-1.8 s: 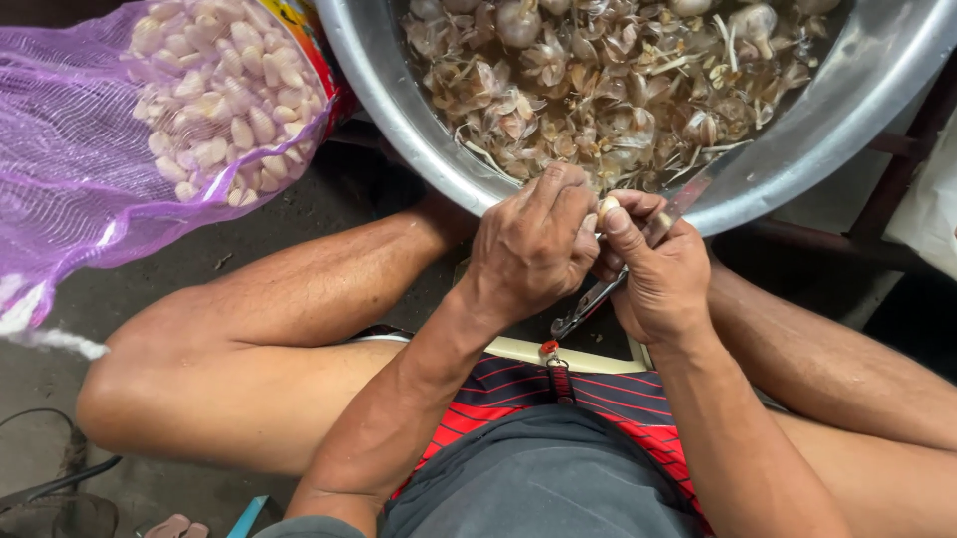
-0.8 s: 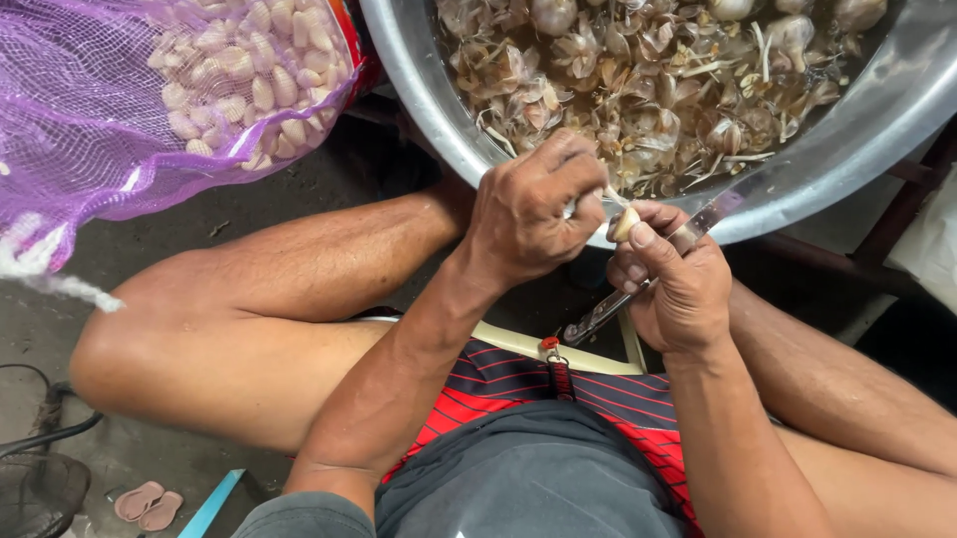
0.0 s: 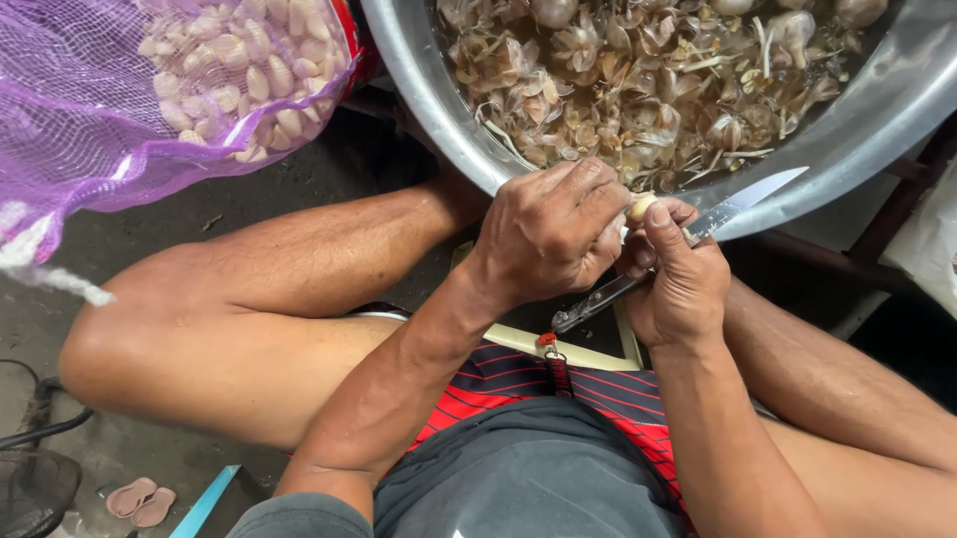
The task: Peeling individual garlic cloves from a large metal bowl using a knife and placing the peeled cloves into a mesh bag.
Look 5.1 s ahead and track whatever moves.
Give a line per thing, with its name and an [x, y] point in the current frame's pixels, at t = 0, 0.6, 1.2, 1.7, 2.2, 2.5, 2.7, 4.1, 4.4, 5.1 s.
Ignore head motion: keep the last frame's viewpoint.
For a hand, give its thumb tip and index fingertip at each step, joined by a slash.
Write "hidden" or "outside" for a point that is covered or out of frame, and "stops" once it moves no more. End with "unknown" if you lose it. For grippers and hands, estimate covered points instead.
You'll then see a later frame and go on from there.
steel knife with dark handle: [680, 244] [688, 245] [690, 245] [681, 239] [687, 236] [696, 240] [733, 244] [693, 219] [699, 222] [689, 227]
garlic clove: [641, 208] [635, 221] [640, 203] [626, 207] [635, 205] [637, 205] [672, 201] hidden hidden hidden
garlic clove: hidden hidden hidden hidden hidden hidden hidden [637, 164] [662, 179] [650, 185]
partial garlic bulb: hidden hidden hidden hidden [578, 252] [581, 253] [562, 199] [580, 235] hidden hidden
left hand: [616, 206]/[612, 210] [602, 189]/[598, 200] [621, 205]/[609, 217] [600, 183]/[598, 185] [626, 182]/[622, 201] [628, 180]/[625, 203] [607, 134]/[609, 127] [641, 174]/[651, 155] [654, 161]/[669, 171] [657, 173]/[644, 174]
right hand: [658, 204]/[658, 211] [651, 221]/[655, 214] [653, 210]/[653, 194] [630, 218]/[641, 194] [643, 215]/[647, 190] [642, 217]/[654, 186] [672, 216]/[689, 176] [655, 189]/[673, 141] [660, 195]/[665, 162] [653, 202]/[654, 170]

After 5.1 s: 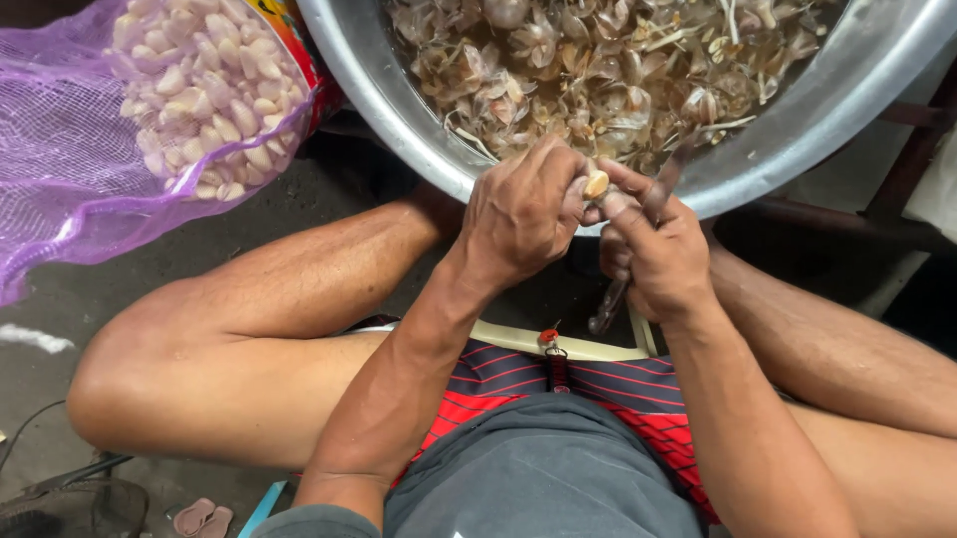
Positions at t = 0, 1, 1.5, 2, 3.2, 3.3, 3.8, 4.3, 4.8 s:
steel knife with dark handle: [646, 217] [636, 226] [647, 221] [645, 215] [688, 204] [675, 169] [658, 184] [649, 192] [650, 212]
garlic clove: [595, 185] [584, 191] [582, 204] [585, 192] [629, 173] [575, 158] hidden hidden hidden
garlic clove: hidden hidden hidden hidden hidden hidden hidden [596, 170] [594, 189]
partial garlic bulb: hidden hidden hidden hidden hidden [515, 122] [540, 119] hidden hidden
left hand: [588, 177]/[582, 178] [568, 191]/[584, 177] [562, 187]/[573, 195] [562, 197]/[565, 199] [541, 138]/[529, 137] [537, 127]/[529, 113] [531, 143]/[535, 107] [573, 188]/[581, 164] [582, 178]/[586, 181]
right hand: [606, 199]/[606, 168] [587, 213]/[591, 193] [594, 204]/[599, 190] [599, 196]/[601, 181] [627, 189]/[633, 163] [590, 192]/[596, 156] outside [602, 169]/[612, 152] [601, 189]/[617, 183]

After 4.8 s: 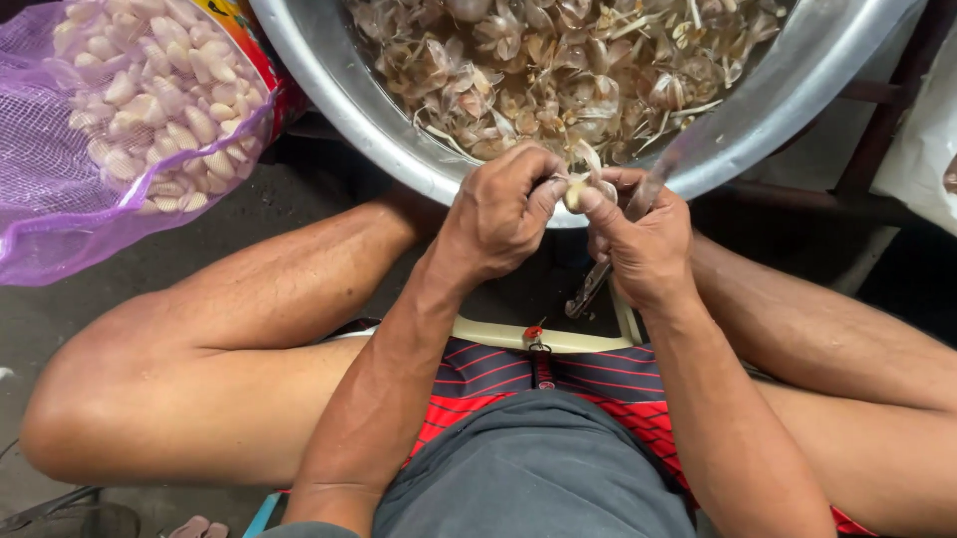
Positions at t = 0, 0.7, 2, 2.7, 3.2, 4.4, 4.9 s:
steel knife with dark handle: [634, 212] [627, 211] [627, 220] [635, 211] [631, 214] [682, 209] hidden
garlic clove: [577, 193] [582, 181] [581, 186] [579, 184] [572, 191] [630, 178] outside
partial garlic bulb: hidden hidden hidden hidden hidden [462, 174] [531, 93]
left hand: [563, 184]/[568, 186] [580, 202]/[575, 180] [565, 191]/[566, 192] [539, 177]/[540, 165] [543, 168]/[542, 170] [439, 79]/[458, 96] [536, 102]/[526, 72]
right hand: [584, 191]/[600, 184] [602, 181]/[603, 167] [599, 191]/[605, 175] [585, 193]/[600, 168] [581, 199]/[595, 178] [652, 175]/[639, 152] outside

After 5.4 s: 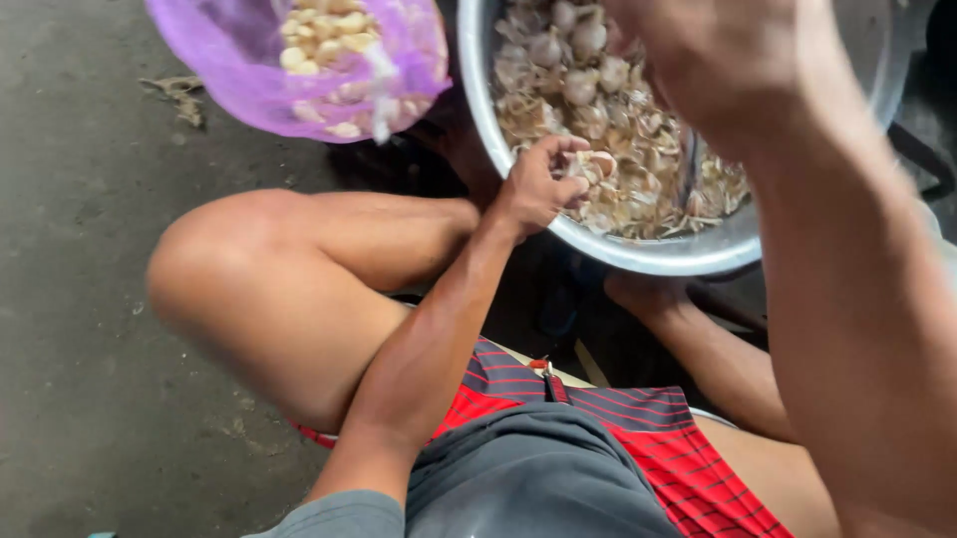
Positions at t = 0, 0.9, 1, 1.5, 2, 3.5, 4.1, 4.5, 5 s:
steel knife with dark handle: [689, 142] [636, 243] [643, 238] [657, 243] [664, 254] hidden [649, 263] stops
partial garlic bulb: [586, 170] [622, 228] [634, 230] [644, 220] [627, 220] [621, 223] [607, 219] stops
left hand: [581, 187]/[586, 148] [651, 214]/[633, 198] [648, 206]/[631, 209] [658, 198]/[645, 213] [636, 182]/[637, 199] [660, 219]/[658, 214] [647, 224]/[639, 200] [648, 237]/[644, 216] [644, 223]/[640, 226]
right hand: [640, 46]/[638, 35] [618, 239]/[609, 226] [628, 237]/[624, 217] [656, 215]/[616, 218] [636, 229]/[629, 217] [643, 240]/[632, 233] [660, 224]/[653, 232] [665, 221]/[652, 229] [632, 235]/[631, 244]

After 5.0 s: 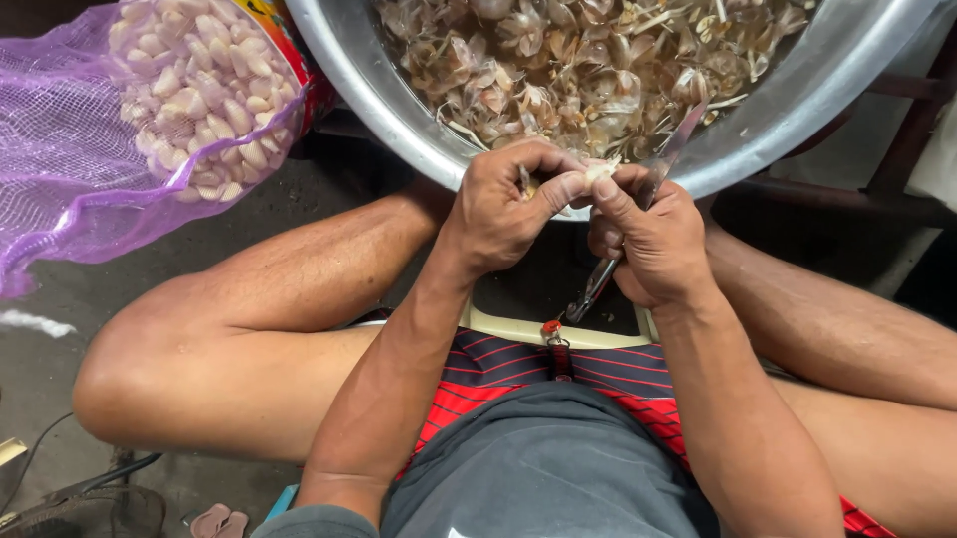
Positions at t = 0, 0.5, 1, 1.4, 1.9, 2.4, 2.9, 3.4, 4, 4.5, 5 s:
steel knife with dark handle: [639, 209] [637, 214] [634, 212] [641, 204] [644, 206] [660, 203] outside [420, 98] [620, 166] [610, 176] [609, 178]
partial garlic bulb: [526, 184] [539, 208] [545, 197] [536, 191] [526, 183] [499, 142] [533, 76] [510, 80] [562, 141] [557, 152] [581, 159]
garlic clove: [597, 175] [599, 182] [588, 183] [587, 187] [582, 184] [603, 173] [197, 126] hidden hidden hidden hidden
left hand: [589, 179]/[589, 180] [587, 196]/[587, 192] [576, 184]/[569, 191] [538, 161]/[547, 151] [571, 182]/[556, 194] [547, 151]/[550, 146] [544, 99]/[544, 78] [514, 106]/[510, 50] [566, 161]/[559, 118] [569, 161]/[565, 122] [579, 163]/[589, 126]
right hand: [601, 180]/[606, 189] [616, 172]/[605, 181] [592, 190]/[587, 183] [594, 194]/[598, 167] [586, 198]/[598, 176] [621, 172]/[612, 155] [186, 90]/[162, 38] outside [572, 178]/[575, 109] [565, 179]/[565, 134] [564, 188]/[569, 167]

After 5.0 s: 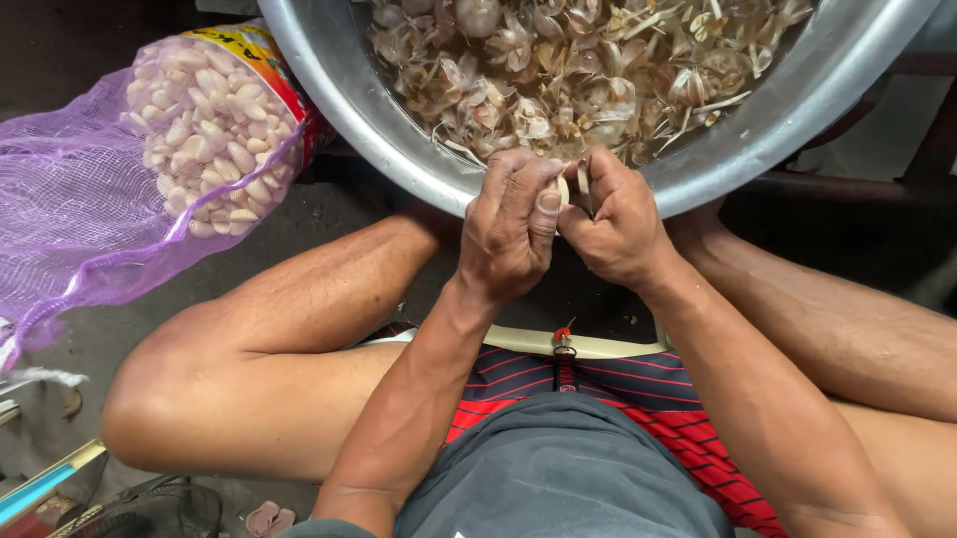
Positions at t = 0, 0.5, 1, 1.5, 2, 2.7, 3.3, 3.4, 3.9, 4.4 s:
steel knife with dark handle: [601, 199] [602, 199] [584, 201] [583, 179] [579, 182] [629, 226] [620, 223] [618, 219] [641, 198] [635, 207]
partial garlic bulb: [570, 184] [561, 196] [506, 133] [538, 152] [548, 160] [576, 171] [526, 208] [529, 211] [533, 206] [523, 203]
left hand: [557, 196]/[569, 157] [559, 155]/[571, 135] [510, 136]/[511, 93] [536, 156]/[542, 123] [560, 163]/[564, 142] [572, 178]/[580, 142] [570, 224]/[567, 181] [572, 222]/[570, 182] [572, 204]/[569, 174] [566, 207]/[568, 173]
right hand: [561, 209]/[564, 188] [575, 208]/[561, 174] [546, 209]/[556, 175] [589, 191]/[581, 144] [580, 194]/[571, 149] [625, 169]/[615, 173] [617, 164]/[614, 178] [606, 169]/[605, 173] [582, 194]/[597, 189] [592, 190]/[589, 175]

